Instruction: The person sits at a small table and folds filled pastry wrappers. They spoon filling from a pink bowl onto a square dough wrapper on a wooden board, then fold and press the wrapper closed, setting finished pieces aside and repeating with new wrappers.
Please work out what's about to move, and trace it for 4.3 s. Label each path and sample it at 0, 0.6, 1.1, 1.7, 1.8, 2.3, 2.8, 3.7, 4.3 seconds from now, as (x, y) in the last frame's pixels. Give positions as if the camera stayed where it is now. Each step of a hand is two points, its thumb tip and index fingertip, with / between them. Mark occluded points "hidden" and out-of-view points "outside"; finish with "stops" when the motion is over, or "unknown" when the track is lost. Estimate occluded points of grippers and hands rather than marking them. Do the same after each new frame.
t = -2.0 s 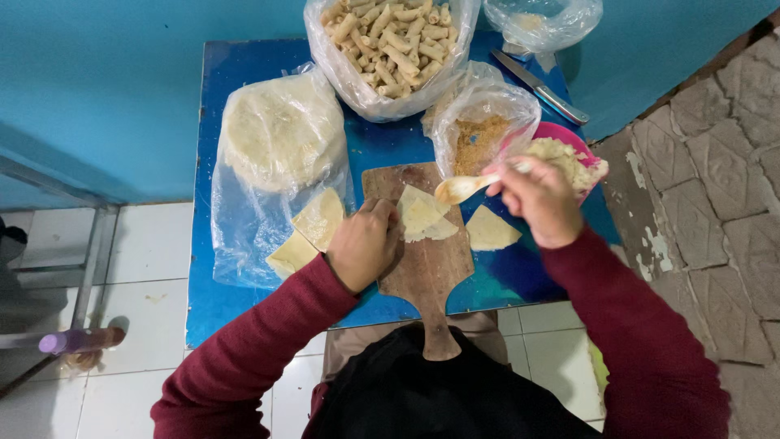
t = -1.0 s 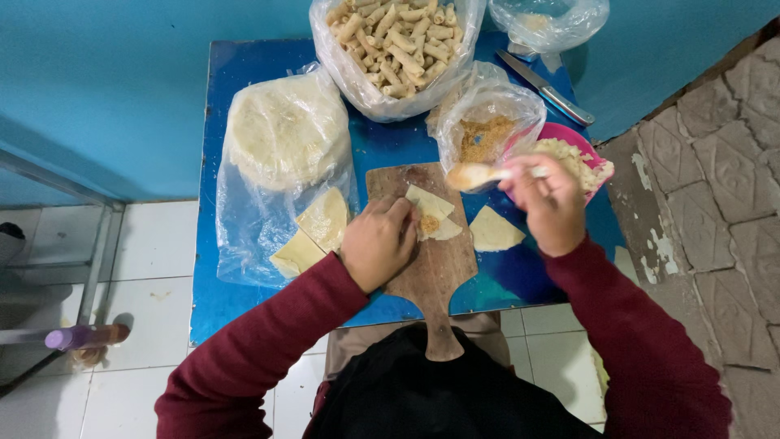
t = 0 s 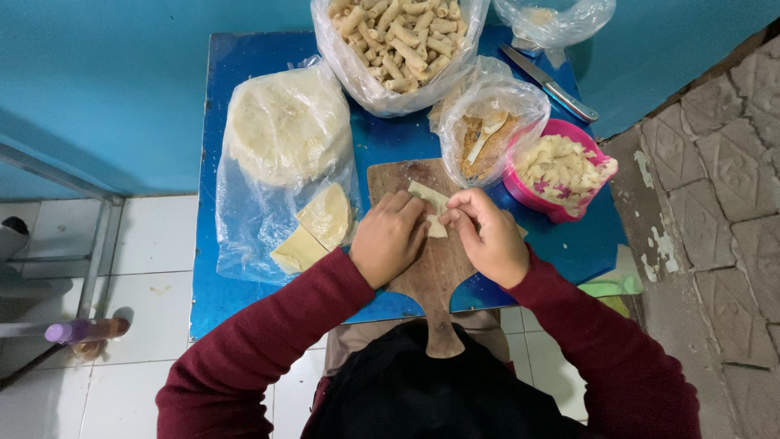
pale dough wrapper: (430, 205) (431, 206) (428, 202) (423, 197) (423, 195) (421, 194) (419, 194) (416, 189) (414, 187)
left hand: (426, 224)/(425, 212) (416, 236)/(429, 218) (424, 223)/(423, 217) (420, 216)/(415, 211) (417, 215)/(417, 210) (415, 215)/(414, 212) (416, 217)/(413, 209) (413, 207)/(412, 200) (406, 209)/(410, 197)
right hand: (455, 214)/(455, 206) (450, 236)/(439, 228) (446, 224)/(445, 217) (436, 215)/(439, 207) (433, 215)/(433, 209) (432, 210)/(435, 205) (431, 214)/(435, 205) (432, 197)/(433, 193) (429, 197)/(431, 192)

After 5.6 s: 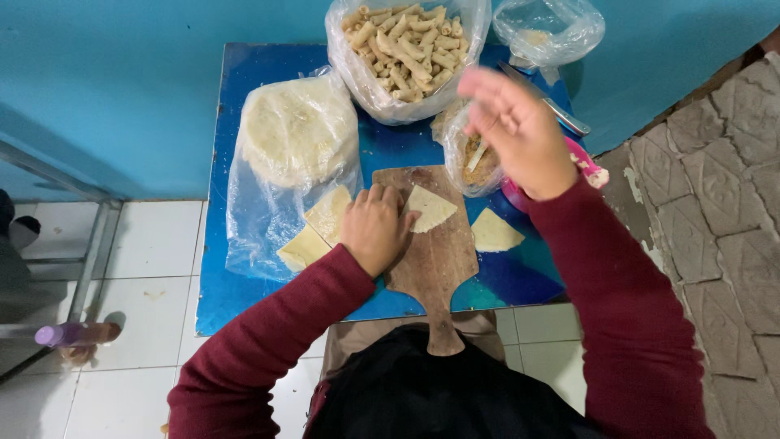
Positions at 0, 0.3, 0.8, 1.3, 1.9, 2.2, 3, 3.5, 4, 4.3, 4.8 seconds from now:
white plastic spoon: (478, 152) (487, 139) (478, 154) (483, 142) (491, 127) (491, 136) (477, 197) (441, 231) (482, 145) stops
pale dough wrapper: (429, 209) (432, 210) (442, 209) (443, 224) (438, 224) (438, 224) (438, 224) (438, 224) (437, 225) (434, 226) (432, 230)
left hand: (415, 214)/(396, 205) (419, 213)/(407, 209) (435, 219)/(434, 191) (424, 219)/(424, 189) (425, 220)/(425, 192) (419, 224)/(428, 188) (409, 234)/(410, 189) (401, 236)/(403, 188) (419, 226)/(416, 189) (414, 230)/(421, 198) (418, 236)/(422, 214)
right hand: (477, 112)/(469, 93) (484, 175)/(472, 172) (488, 154)/(483, 149) (479, 160)/(470, 162) (483, 122)/(492, 121) (500, 113)/(498, 111) (519, 179)/(509, 182) (470, 250)/(457, 243) (491, 175)/(500, 142) (443, 228)/(451, 222) (446, 217)/(443, 213)

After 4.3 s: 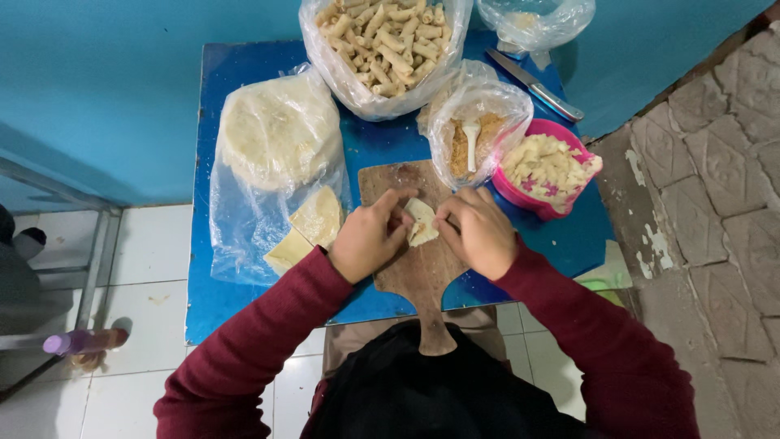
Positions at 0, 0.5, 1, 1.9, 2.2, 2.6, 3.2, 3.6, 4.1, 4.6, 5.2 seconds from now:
pale dough wrapper: (422, 223) (420, 228) (418, 221) (417, 217) (415, 212) (415, 210) (413, 205) (409, 199) (416, 204) (395, 86) hidden
left hand: (407, 226)/(412, 193) (411, 231)/(414, 210) (420, 253)/(412, 226) (411, 234)/(404, 222) (404, 216)/(405, 214) (411, 222)/(406, 211) (405, 216)/(403, 203) (397, 204)/(402, 185) (412, 206)/(411, 193) (408, 115)/(395, 80) (488, 251)/(481, 242)
right hand: (437, 223)/(444, 216) (439, 211)/(436, 208) (436, 234)/(434, 229) (422, 230)/(426, 222) (423, 217)/(427, 210) (426, 218)/(428, 214) (424, 208)/(424, 203) (437, 207)/(418, 192) (441, 198)/(427, 180) (495, 243)/(494, 231) (495, 221)/(500, 216)

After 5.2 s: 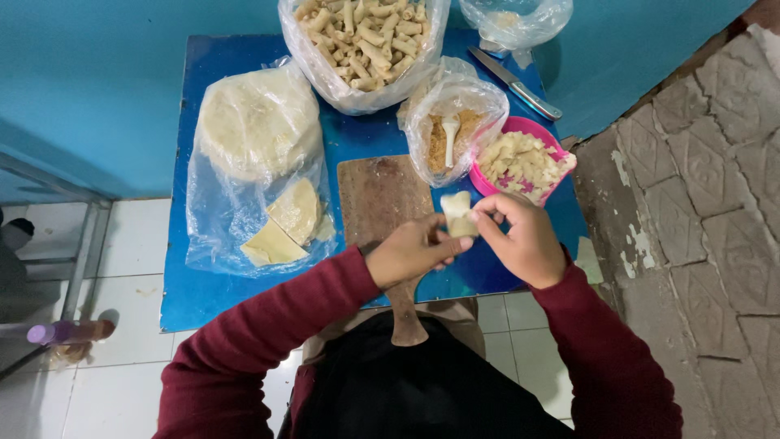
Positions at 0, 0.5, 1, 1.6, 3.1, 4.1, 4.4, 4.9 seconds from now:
pale dough wrapper: (458, 215) (389, 201) (269, 162) (315, 185) (390, 196) stops
pale dough wrapper: hidden (439, 184) (419, 209) (403, 238) (411, 250) (400, 220) stops
left hand: (467, 245)/(462, 237) (393, 220)/(396, 212) (269, 167)/(279, 161) (316, 193)/(326, 186) (409, 242)/(407, 234) (373, 218)/(372, 210) (383, 239)/(374, 220) (410, 244)/(388, 214)
right hand: (474, 216)/(479, 211) (453, 181)/(455, 182) (432, 202)/(434, 196) (432, 242)/(432, 230) (424, 195)/(417, 163) (401, 198)/(400, 153) (486, 195)/(508, 155) (502, 223)/(537, 160)

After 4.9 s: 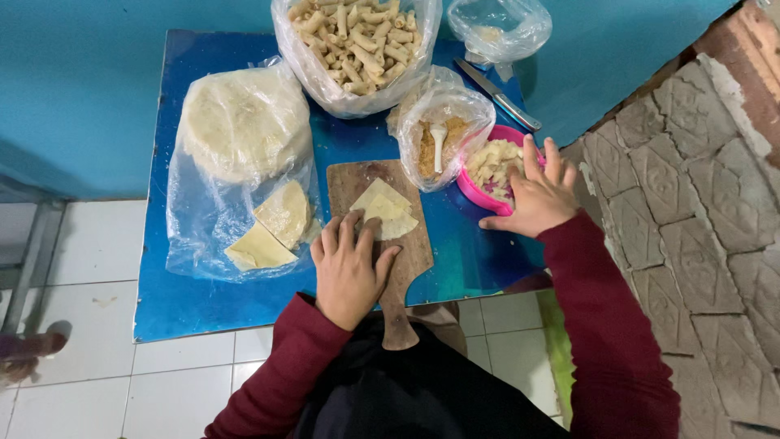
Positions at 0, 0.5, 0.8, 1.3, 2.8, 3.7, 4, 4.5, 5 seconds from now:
right hand: (483, 229)/(515, 169) (488, 218)/(516, 184) (480, 208)/(498, 176) (426, 203)/(387, 198) (439, 194)/(402, 172) (438, 231)/(401, 215) (447, 215)/(407, 205) (434, 204)/(419, 191) (451, 199)/(431, 195)

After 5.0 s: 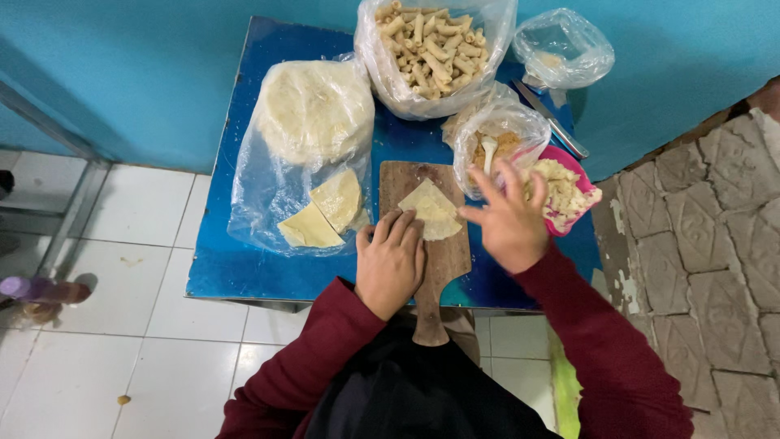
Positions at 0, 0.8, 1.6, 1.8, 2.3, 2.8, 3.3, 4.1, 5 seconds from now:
white plastic spoon: (489, 151) (484, 154) (499, 145) (494, 149) (504, 167) (450, 217) (498, 168) (480, 155) (480, 155)
left hand: (420, 242)/(419, 222) (413, 245)/(412, 225) (416, 243)/(415, 225) (415, 245)/(414, 225) (399, 233)/(390, 228) (401, 228)/(395, 223) (413, 223)/(409, 217) (419, 228)/(426, 212) (414, 240)/(417, 229)
right hand: (485, 214)/(465, 207) (475, 184)/(482, 173) (513, 122)/(508, 121) (512, 128)/(503, 128) (544, 156)/(534, 158) (480, 214)/(473, 210) (508, 194)/(505, 178) (444, 227)/(441, 224) (448, 242)/(437, 233)

